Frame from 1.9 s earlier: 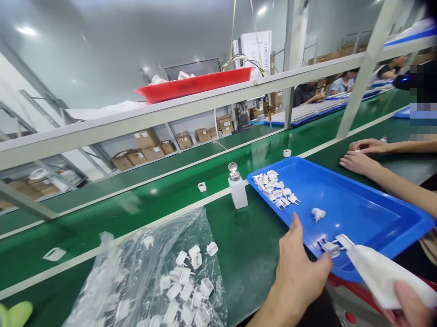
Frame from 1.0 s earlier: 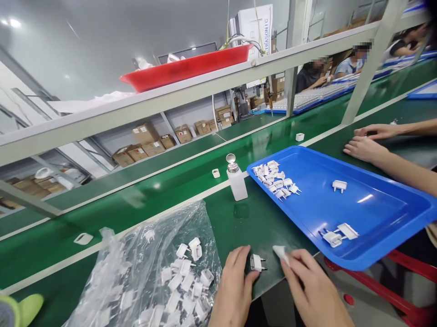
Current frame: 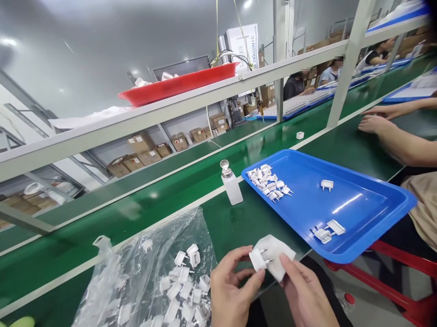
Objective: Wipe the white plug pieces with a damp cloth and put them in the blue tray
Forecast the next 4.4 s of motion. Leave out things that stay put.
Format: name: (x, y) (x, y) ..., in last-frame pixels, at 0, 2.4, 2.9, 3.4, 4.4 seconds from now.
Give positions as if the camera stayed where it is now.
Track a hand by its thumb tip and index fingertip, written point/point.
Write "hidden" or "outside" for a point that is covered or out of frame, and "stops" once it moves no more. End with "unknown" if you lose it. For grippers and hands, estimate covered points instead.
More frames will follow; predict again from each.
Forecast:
white cloth: (276, 254) (291, 250) (290, 250) (289, 250) (263, 263)
white plug piece: (257, 259) (262, 263) (312, 200) (332, 186) (332, 186)
white plug piece: (195, 259) (195, 259) (195, 259) (199, 257) (256, 259)
left hand: (260, 267)/(252, 251) (271, 267)/(258, 270) (305, 246)/(283, 207) (201, 269)/(213, 257) (248, 266)/(259, 247)
right hand: (281, 254)/(272, 252) (294, 264)/(287, 261) unknown

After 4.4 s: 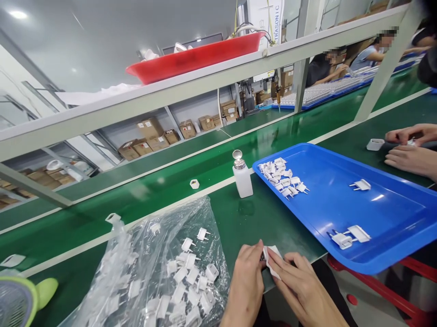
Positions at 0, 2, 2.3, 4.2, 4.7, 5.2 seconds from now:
white cloth: (272, 260) hidden hidden (305, 259) (352, 261) (323, 254)
white plug piece: (264, 254) (261, 273) (278, 270) (274, 266) (313, 213) (352, 186)
left hand: (256, 260)/(268, 243) (270, 280)/(271, 267) (288, 281)/(273, 261) (271, 266)/(278, 269) (339, 236)/(314, 210) (199, 245)/(210, 228)

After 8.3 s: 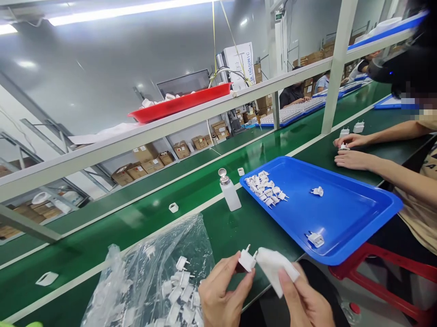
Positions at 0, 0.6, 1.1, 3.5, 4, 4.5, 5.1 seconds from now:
white cloth: (277, 269) (294, 252) (273, 276) (281, 267) hidden hidden (273, 250)
white plug piece: (247, 261) (249, 268) (255, 278) (258, 261) (328, 222) (344, 215) (344, 215)
white plug piece: (182, 263) (182, 263) (182, 263) (182, 263) (182, 263) (195, 254) (258, 258)
left hand: (247, 271)/(244, 255) (250, 278)/(245, 262) (266, 286)/(262, 275) (263, 266)/(259, 253) (263, 246)/(264, 220) (202, 251)/(199, 252) (250, 268)/(257, 247)
right hand: (275, 276)/(265, 260) (296, 268)/(289, 262) (275, 267)/(261, 269) (293, 278)/(278, 263) unknown

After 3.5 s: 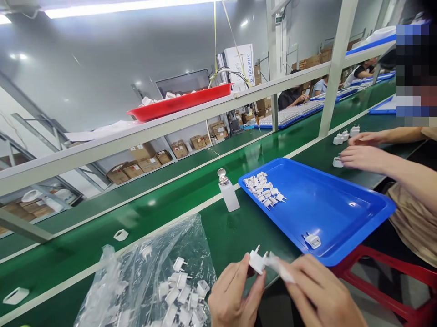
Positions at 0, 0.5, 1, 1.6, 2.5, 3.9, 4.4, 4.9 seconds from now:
white cloth: (280, 267) hidden hidden (271, 250) (262, 268) (269, 255) (275, 263) (275, 259)
white plug piece: (257, 262) (326, 223) (341, 217) (341, 217) hidden hidden hidden hidden
white plug piece: (179, 264) (179, 264) (192, 255) (256, 258) (256, 261) (259, 263) (262, 272) (262, 267)
left hand: (262, 266)/(257, 253) (261, 246)/(263, 221) (199, 251)/(197, 252) (248, 268)/(255, 247) (245, 262)/(259, 253) (255, 276)/(258, 260) (271, 283)/(258, 268) (265, 272)/(258, 271)

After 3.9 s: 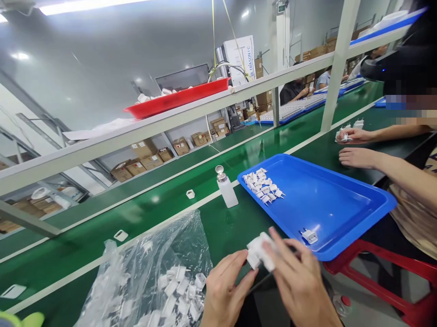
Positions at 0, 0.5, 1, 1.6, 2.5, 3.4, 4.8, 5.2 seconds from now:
white cloth: (264, 251) (269, 259) (270, 255) (263, 257) (273, 255) hidden hidden hidden
white plug piece: (253, 259) (255, 267) (255, 262) (256, 263) (259, 262) (245, 229) (240, 216) (282, 195)
left hand: (250, 271)/(253, 256) (264, 278)/(252, 264) (259, 267)/(253, 266) (250, 263)/(250, 265) (251, 256)/(260, 260) (253, 241)/(246, 231) (239, 220)/(244, 224) (288, 210)/(279, 189)
right hand: (280, 266)/(266, 247) (269, 271)/(255, 261) (274, 260)/(258, 260) (267, 274)/(252, 266) (274, 253)/(264, 250) unknown

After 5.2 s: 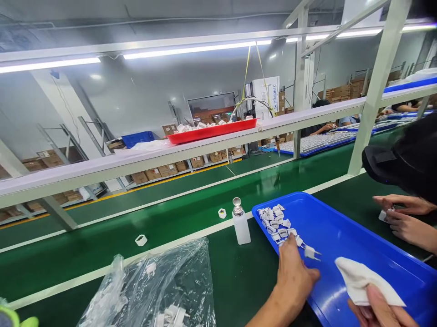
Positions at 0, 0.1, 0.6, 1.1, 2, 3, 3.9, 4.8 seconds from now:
white cloth: hidden hidden hidden (274, 260) (268, 288) (274, 238) (262, 235) (267, 233)
white dispenser bottle with metal cap: (241, 226) (241, 226) (241, 226) (239, 222) (238, 232) (238, 219) (233, 214) (243, 223)
white plug piece: (310, 253) (322, 251) (338, 246) (355, 241) (355, 241) hidden hidden hidden
left hand: (316, 272)/(305, 240) (304, 265)/(293, 233) (219, 261)/(214, 248) (247, 226)/(236, 216) (262, 286)/(250, 253) (241, 226)/(246, 207) (236, 221)/(251, 209) (246, 229)/(243, 215)

